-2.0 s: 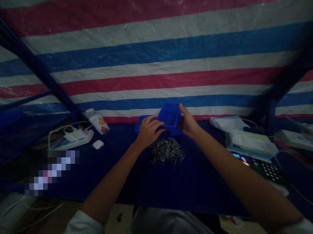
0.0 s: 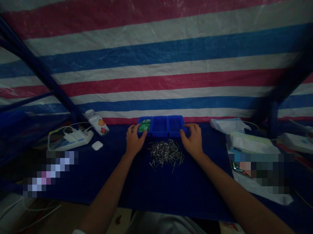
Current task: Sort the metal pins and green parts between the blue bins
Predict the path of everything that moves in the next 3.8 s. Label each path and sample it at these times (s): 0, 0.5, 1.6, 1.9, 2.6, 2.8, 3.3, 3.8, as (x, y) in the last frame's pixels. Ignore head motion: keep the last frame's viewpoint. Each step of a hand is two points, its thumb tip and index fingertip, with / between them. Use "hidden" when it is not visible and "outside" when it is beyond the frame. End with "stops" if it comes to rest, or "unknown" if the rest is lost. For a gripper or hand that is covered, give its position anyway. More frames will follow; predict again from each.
blue plastic bin: (145, 126) (144, 127) (200, 137) (197, 136) (190, 132) (188, 133) (200, 131) (174, 123)
left hand: (146, 132)/(141, 124) (144, 133)/(140, 132) (161, 176)/(162, 144) (163, 180)/(165, 148) unknown
right hand: (181, 131)/(181, 127) (165, 145)/(164, 140) (211, 131)/(218, 129) unknown

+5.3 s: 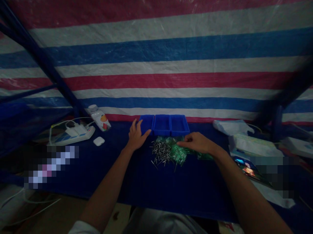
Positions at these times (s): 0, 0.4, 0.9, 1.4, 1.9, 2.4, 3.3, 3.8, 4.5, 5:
small bag of green parts: (180, 144) (179, 146) (184, 125) (164, 135) (166, 136) (167, 135) (151, 123) stops
left hand: (150, 130)/(142, 120) (146, 127)/(139, 121) (143, 125)/(141, 122) (164, 137)/(163, 140) (159, 135)/(163, 132) (158, 135)/(163, 132) (143, 124)/(144, 121) (149, 128)/(149, 127) (160, 137)/(161, 134) (162, 139)/(163, 133)
right hand: (178, 142)/(187, 148) (178, 145)/(184, 148) (189, 122)/(190, 127) (169, 135)/(170, 136) (172, 135)/(168, 133) (169, 135)/(172, 138) (177, 137)/(171, 132) (173, 143)/(175, 138) (173, 144)/(172, 138) (174, 137)/(170, 134)

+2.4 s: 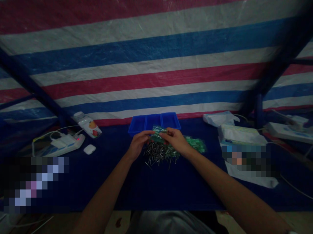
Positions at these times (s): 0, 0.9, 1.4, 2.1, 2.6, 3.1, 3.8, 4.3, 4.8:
small bag of green parts: (158, 134) (141, 124) (139, 124) (139, 124) (139, 124) (139, 124) (139, 124) hidden hidden
small bag of green parts: hidden hidden (163, 140) (163, 140) (159, 137) (155, 134) (155, 134) (137, 121) (140, 125)
left hand: (149, 136)/(153, 132) (133, 126)/(134, 123) (139, 129)/(140, 128) (151, 137)/(153, 134) (153, 139)/(154, 132) (152, 136)/(153, 138) (145, 132)/(152, 133) (131, 125)/(131, 122) (136, 127)/(137, 127)
right hand: (159, 134)/(163, 136) (167, 135)/(161, 130) (165, 142)/(167, 136) (165, 142)/(163, 136) (164, 135)/(161, 133) (157, 137)/(157, 131) (166, 133)/(158, 130) (169, 128)/(165, 128) (162, 140)/(163, 136)

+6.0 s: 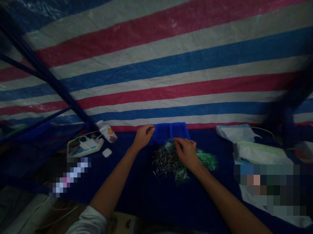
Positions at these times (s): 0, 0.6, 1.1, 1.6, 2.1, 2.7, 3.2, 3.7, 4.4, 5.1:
small bag of green parts: (169, 144) (164, 142) (165, 142) (150, 133) stops
metal pin: hidden hidden hidden hidden hidden hidden hidden (167, 146) (164, 147) (181, 139)
left hand: (154, 130)/(155, 128) (164, 144)/(165, 145) (158, 145)/(164, 139) (145, 136)/(148, 132) (150, 137)/(148, 131) (153, 140)/(153, 137) (160, 146)/(162, 145) (164, 149)/(166, 149) (162, 147)/(162, 152) (157, 143)/(161, 147)
right hand: (176, 142)/(171, 140) (167, 147)/(166, 142) (169, 146)/(167, 142) (173, 149)/(169, 146) (170, 153)/(173, 149) (173, 152)/(172, 153) (174, 148)/(169, 148) (169, 146)/(166, 144) (168, 146)/(165, 145) (182, 135)/(180, 139)

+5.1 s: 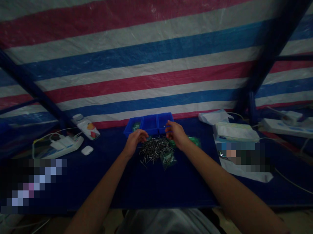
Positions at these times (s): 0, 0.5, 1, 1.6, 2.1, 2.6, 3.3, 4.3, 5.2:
small bag of green parts: hidden hidden (170, 134) (158, 131) (148, 134) (148, 133) (149, 132) (135, 127) (135, 127)
left hand: (142, 129)/(146, 135) (147, 136)/(147, 138) (145, 135)/(146, 137) (148, 137)/(150, 135) (150, 136)/(149, 141) (148, 136)/(148, 138) (141, 132)/(146, 129) (131, 125)/(133, 124) (134, 126)/(134, 123)
right hand: (167, 121)/(166, 125) (164, 133)/(163, 132) (168, 136)/(171, 134) (165, 129)/(162, 129) (150, 136)/(150, 129) (150, 135)/(152, 138) (155, 135)/(151, 128) (158, 128)/(156, 128) (188, 147)/(181, 138)

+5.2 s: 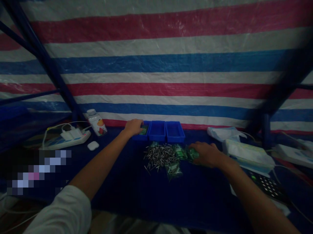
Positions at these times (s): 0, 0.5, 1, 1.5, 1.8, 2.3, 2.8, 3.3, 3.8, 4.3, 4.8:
small bag of green parts: (193, 153) (177, 139) (155, 140) (155, 140) (156, 140) (152, 136) (141, 127) (143, 128) stops
left hand: (142, 128)/(143, 125) (159, 138)/(160, 135) (156, 142)/(153, 146) (157, 143)/(156, 143) (157, 142)/(156, 143) (154, 138)/(153, 137) (140, 126)/(139, 120) (142, 128)/(144, 127) (144, 123)/(142, 123) (141, 125)/(138, 124) (145, 131)/(142, 129)
right hand: (196, 160)/(188, 149) (173, 142)/(170, 141) (158, 140)/(157, 140) (160, 139)/(159, 141) (160, 139)/(162, 145) (161, 138)/(163, 145) (162, 140)/(163, 144) (184, 146)/(186, 144) (189, 153)/(188, 146) unknown

